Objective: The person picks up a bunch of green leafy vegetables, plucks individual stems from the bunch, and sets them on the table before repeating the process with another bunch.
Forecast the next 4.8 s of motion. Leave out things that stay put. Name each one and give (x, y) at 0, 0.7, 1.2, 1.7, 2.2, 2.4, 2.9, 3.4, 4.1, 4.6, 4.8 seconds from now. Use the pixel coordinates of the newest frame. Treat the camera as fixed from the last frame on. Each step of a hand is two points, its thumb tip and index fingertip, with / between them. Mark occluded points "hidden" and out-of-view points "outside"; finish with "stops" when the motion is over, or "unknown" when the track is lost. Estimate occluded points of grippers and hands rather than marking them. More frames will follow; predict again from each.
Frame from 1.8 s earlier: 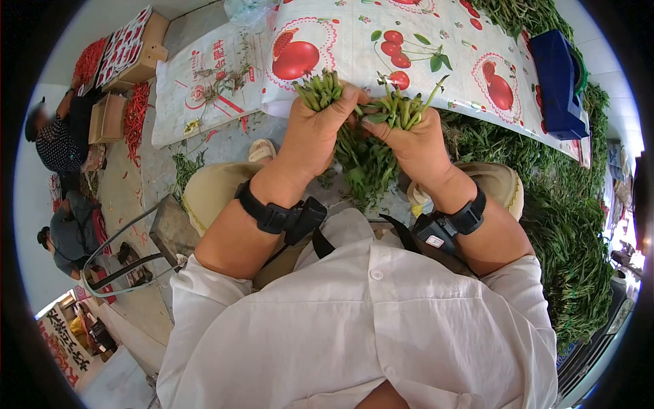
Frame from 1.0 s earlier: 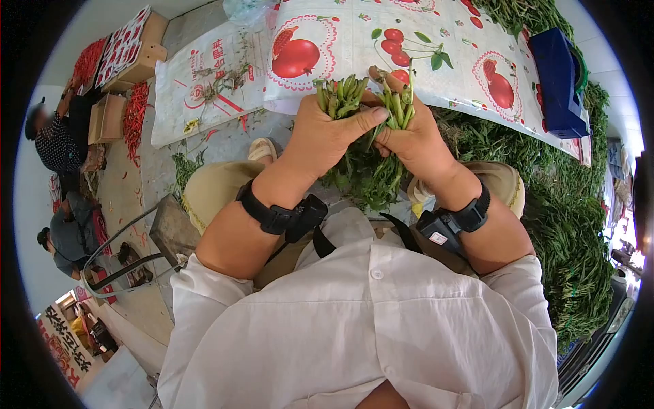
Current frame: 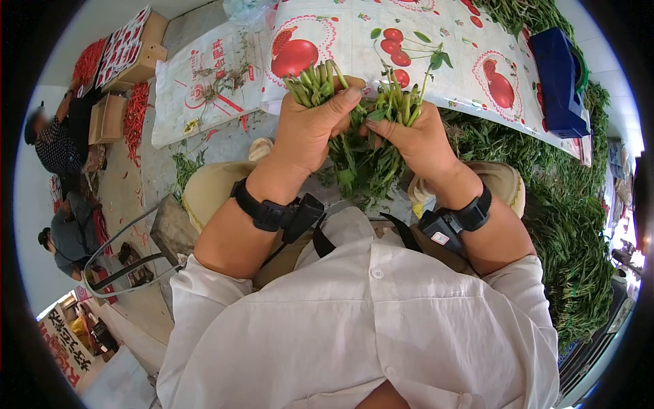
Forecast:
bunch of leafy green stems: (325, 110) (318, 111) (339, 117) (330, 112) (313, 112) (319, 113) (334, 112) (332, 116) (288, 107) (335, 119) (343, 117)
bunch of leafy green stems: (392, 128) (396, 128) (390, 132) (390, 130) (386, 135) (393, 131) (392, 128) (400, 126) (414, 127) (407, 127) (404, 127)
left hand: (356, 88)/(359, 86) (323, 71)/(333, 83) (374, 110)/(367, 104) (365, 106)/(355, 98) (338, 87)/(331, 81) (345, 85)/(340, 79) (360, 91)/(364, 93) (344, 84)/(354, 84) (252, 59)/(278, 57) (372, 105)/(367, 92) (383, 102)/(380, 93)
right hand: (374, 122)/(370, 119) (378, 114)/(375, 99) (365, 128)/(368, 98) (372, 119)/(369, 104) (369, 129)/(361, 113) (375, 123)/(371, 107) (374, 122)/(368, 104) (384, 113)/(377, 99) (404, 103)/(395, 92) (395, 106)/(386, 93) (386, 109)/(381, 98)

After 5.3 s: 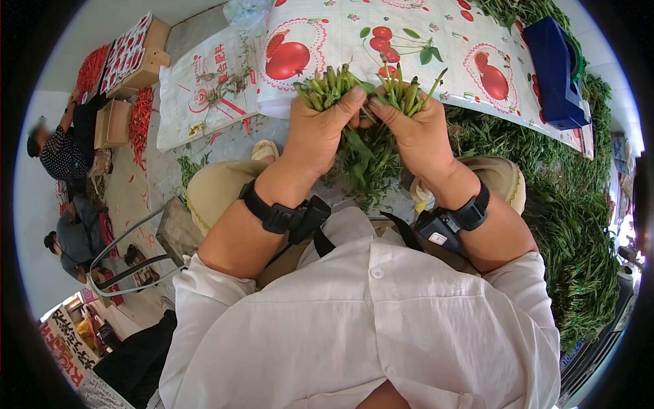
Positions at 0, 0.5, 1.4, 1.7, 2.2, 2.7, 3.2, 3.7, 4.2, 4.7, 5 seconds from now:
bunch of leafy green stems: (333, 112) (311, 115) (332, 110) (332, 110) (329, 110) (327, 110) (327, 110) (325, 110) (322, 111) (331, 111) (334, 109)
left hand: (362, 91)/(361, 96) (339, 85)/(331, 84) (364, 87)/(356, 94) (361, 89)/(352, 91) (351, 85)/(341, 85) (343, 81)/(343, 86) (354, 84)/(348, 86) (349, 82)/(343, 86) (341, 78)/(336, 80) (357, 85)/(352, 77) (363, 89)/(359, 77)
right hand: (375, 103)/(371, 96) (393, 100)/(390, 85) (373, 110)/(367, 103) (376, 107)/(373, 105) (375, 112)/(369, 107) (374, 109)/(368, 110) (378, 108)/(374, 101) (377, 109)/(371, 101) (377, 107)/(371, 105) (373, 109)/(368, 108) (372, 112)/(365, 108)

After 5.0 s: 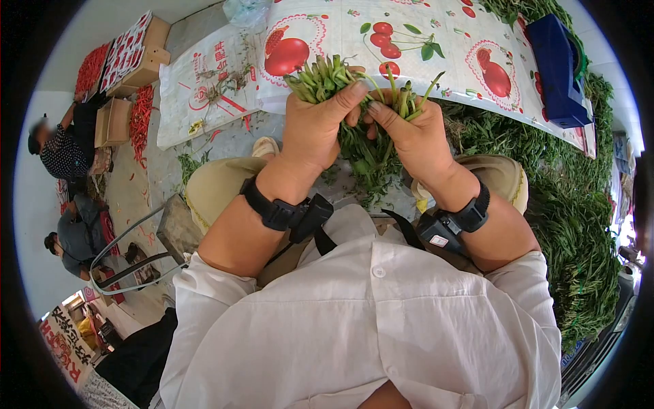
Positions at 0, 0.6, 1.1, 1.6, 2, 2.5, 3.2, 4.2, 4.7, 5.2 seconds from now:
bunch of leafy green stems: (333, 105) (333, 106) (321, 106) (278, 106) (256, 114) (279, 113) (348, 121) (354, 119) (346, 118) (352, 121)
bunch of leafy green stems: (395, 123) (394, 120) (408, 117) (426, 118) (443, 112) (465, 109) (399, 128) (405, 127) (408, 123) (396, 128)
left hand: (363, 85)/(359, 73) (360, 84)/(363, 85) (322, 64)/(334, 76) (310, 74)/(301, 77) (298, 102)/(295, 89) (313, 95)/(304, 94) (383, 91)/(379, 94) (377, 90)/(380, 92) (353, 75)/(362, 81) (380, 93)/(379, 87)
right hand: (372, 108)/(365, 104) (368, 107)/(359, 103) (400, 82)/(387, 85) (426, 69)/(416, 71) (455, 58)/(448, 62) (473, 68)/(465, 59) (385, 115)/(375, 89) (383, 111)/(377, 102) (395, 96)/(386, 83) (374, 118)/(367, 90)

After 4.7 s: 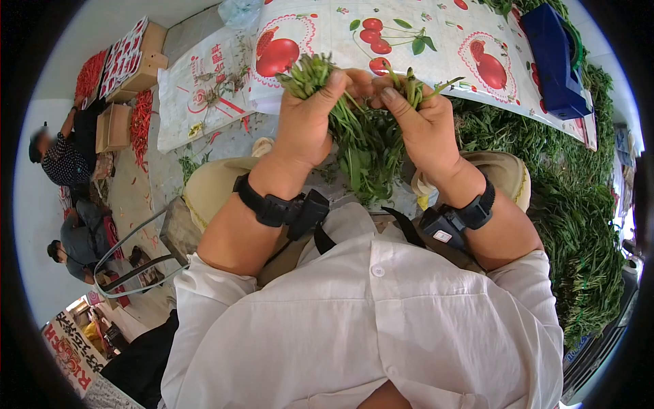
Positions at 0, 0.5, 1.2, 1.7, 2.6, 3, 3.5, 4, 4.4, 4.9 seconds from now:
bunch of leafy green stems: (334, 116) (341, 118) (339, 116) (331, 113) (341, 123) (342, 120) (312, 119) (314, 119) (336, 121) (343, 122)
bunch of leafy green stems: (399, 119) (387, 124) (395, 122) (403, 118) (387, 117) (386, 117) (416, 109) (413, 118) (394, 117) (395, 118)
left hand: (340, 72)/(349, 78) (368, 90)/(368, 84) (357, 79)/(360, 74) (335, 64)/(341, 69) (377, 96)/(372, 97) (372, 90)/(365, 92) (320, 65)/(316, 69) (325, 69)/(317, 73) (351, 77)/(344, 85) (362, 87)/(361, 76)
right hand: (384, 92)/(375, 79) (364, 115)/(356, 87) (372, 110)/(364, 102) (385, 88)/(377, 80) (387, 102)/(375, 74) (379, 106)/(376, 81) (419, 70)/(414, 54) (393, 88)/(385, 75) (368, 111)/(367, 94) (365, 114)/(361, 100)

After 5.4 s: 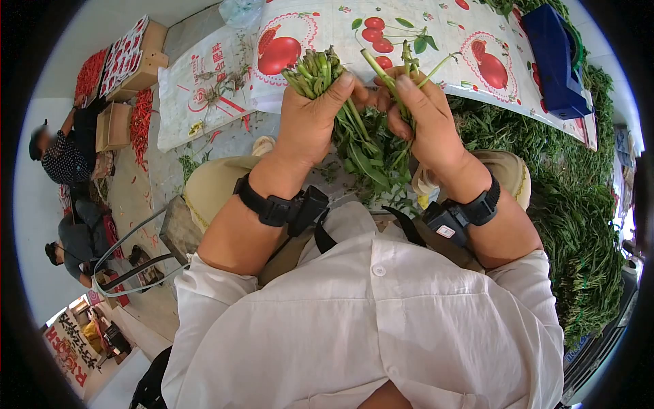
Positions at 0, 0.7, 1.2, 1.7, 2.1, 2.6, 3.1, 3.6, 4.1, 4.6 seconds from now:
bunch of leafy green stems: (340, 117) (346, 120) (335, 115) (303, 119) (348, 134) (362, 151) (351, 145) (343, 126) stops
bunch of leafy green stems: (406, 112) (396, 115) (408, 108) (436, 101) (438, 101) (444, 91) (422, 100) (411, 110) (404, 117) (401, 118)
left hand: (353, 78)/(355, 83) (365, 85)/(364, 83) (326, 66)/(340, 70) (327, 84)/(318, 86) (386, 132)/(376, 121) (392, 159)/(390, 142) (382, 150)/(383, 135) (359, 93)/(361, 86) (364, 98)/(366, 85) (365, 99)/(364, 86)
right hand: (396, 81)/(382, 81) (379, 96)/(367, 100) (390, 84)/(377, 78) (444, 58)/(421, 56) (454, 62)/(432, 55) (478, 57)/(461, 55) (407, 78)/(396, 64) (384, 105)/(380, 94) (371, 114)/(370, 101) (373, 116)/(368, 97)

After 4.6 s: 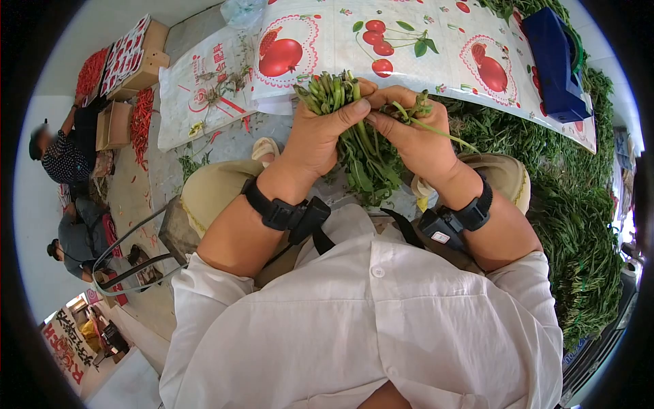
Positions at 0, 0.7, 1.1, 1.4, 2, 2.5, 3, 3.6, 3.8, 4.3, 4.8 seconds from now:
bunch of leafy green stems: (348, 130) (344, 133) (347, 135) (345, 131) (345, 126) (341, 129) (348, 129) (342, 125) (330, 119) (339, 126) (342, 130)
bunch of leafy green stems: (402, 121) (395, 109) (384, 105) (383, 105) (384, 103) (384, 100) (378, 105) (387, 95) (405, 91) (380, 95) (364, 113)
left hand: (366, 102)/(366, 89) (366, 96)/(364, 102) (369, 98)/(366, 105) (360, 92)/(361, 97) (357, 85)/(361, 82) (359, 89)/(354, 91) (364, 94)/(358, 86) (351, 87)/(352, 81) (329, 72)/(331, 76) (356, 90)/(351, 86) (355, 92)/(352, 85)
right hand: (374, 119)/(370, 100) (396, 99)/(371, 91) (377, 106)/(368, 88) (376, 111)/(373, 100) (378, 109)/(374, 97) (381, 103)/(378, 93) (373, 115)/(374, 109) (384, 102)/(381, 94) (418, 77)/(401, 68) (383, 104)/(376, 109) (371, 122)/(369, 120)

